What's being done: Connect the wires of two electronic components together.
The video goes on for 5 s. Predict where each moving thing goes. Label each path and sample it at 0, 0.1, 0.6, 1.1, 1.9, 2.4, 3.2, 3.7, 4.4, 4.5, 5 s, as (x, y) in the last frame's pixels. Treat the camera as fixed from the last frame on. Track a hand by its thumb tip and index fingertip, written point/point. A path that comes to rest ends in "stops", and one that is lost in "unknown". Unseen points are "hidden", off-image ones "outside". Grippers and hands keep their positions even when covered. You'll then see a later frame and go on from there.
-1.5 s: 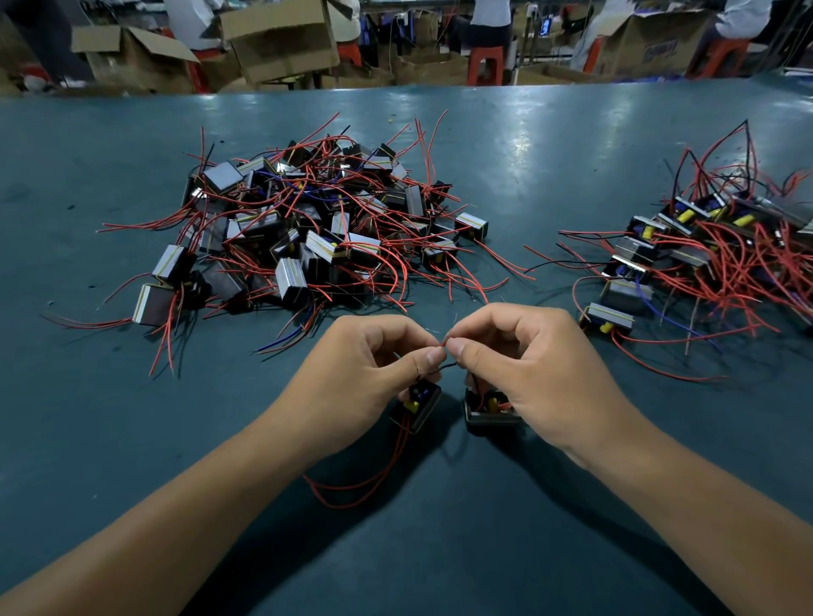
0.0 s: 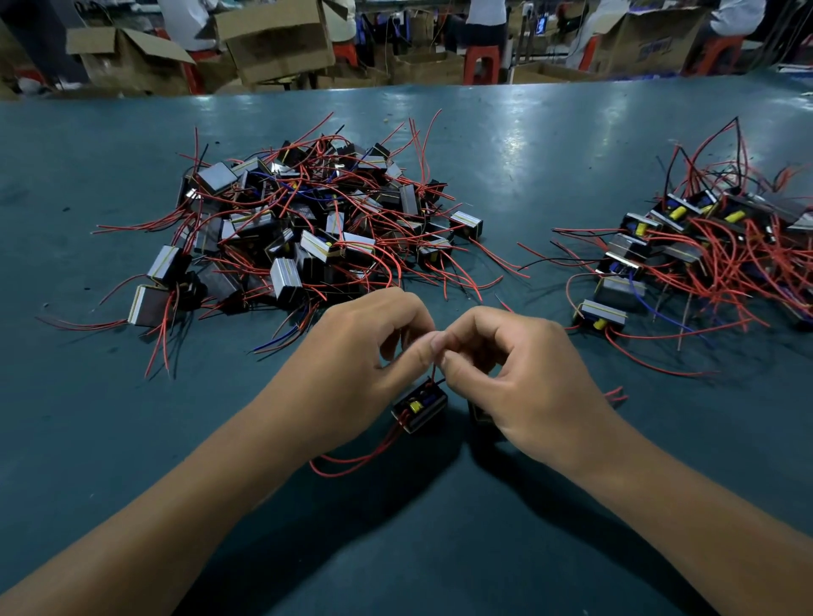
left hand: (445, 334)/(428, 347) (441, 330)/(426, 352) (416, 331)/(418, 351) (418, 346)/(416, 345) (411, 345)/(407, 373) (422, 349)/(419, 354) (425, 355)/(425, 351) (425, 353)/(417, 351) (434, 343)/(427, 365) (429, 357)/(415, 365) (447, 375)/(438, 378)
right hand: (437, 357)/(440, 363) (434, 358)/(443, 366) (437, 356)/(443, 363) (430, 369)/(433, 376) (429, 368)/(437, 374) (429, 371)/(435, 378) (437, 364)/(443, 372) (429, 374)/(435, 383) (432, 357)/(437, 363) (432, 361)/(434, 356) (452, 367)/(456, 370)

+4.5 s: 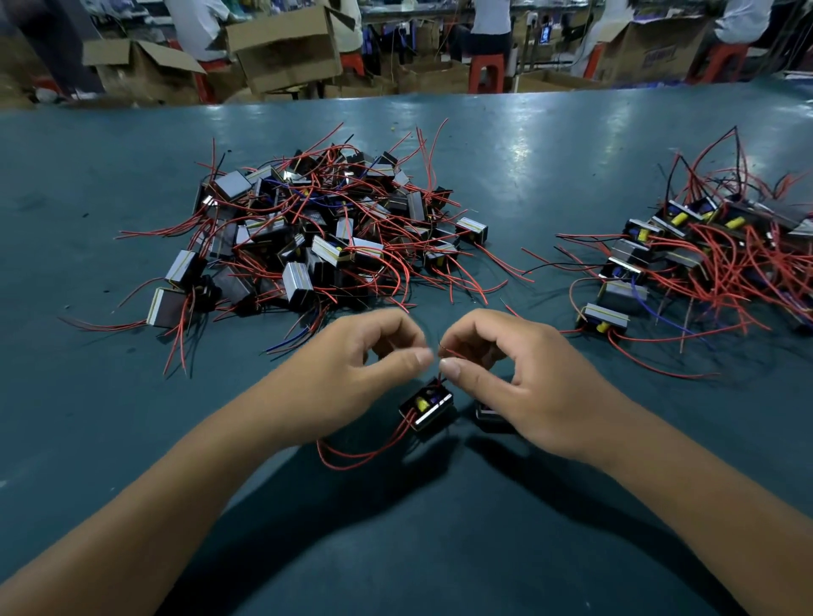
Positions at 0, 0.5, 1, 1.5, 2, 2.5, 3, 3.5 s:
small black and silver module with red wires: (428, 406) (432, 406) (412, 405) (414, 413) (419, 380) (445, 375) (467, 373) (721, 190)
small black and silver module with red wires: (493, 415) (502, 410) (500, 408) (513, 402) (507, 382) (486, 375) (490, 359) (739, 181)
left hand: (437, 357)/(424, 365) (454, 375)/(445, 378) (413, 375)/(418, 364) (437, 395)/(423, 402) (425, 411)/(426, 349) (453, 402)/(434, 393) (403, 358)/(407, 363) (410, 350)/(414, 364)
right hand: (440, 362)/(442, 357) (459, 367)/(463, 370) (469, 389)/(463, 360) (475, 371)/(481, 372) (471, 383)/(507, 361) (445, 363)/(480, 356) (456, 383)/(488, 348) (708, 189)/(759, 196)

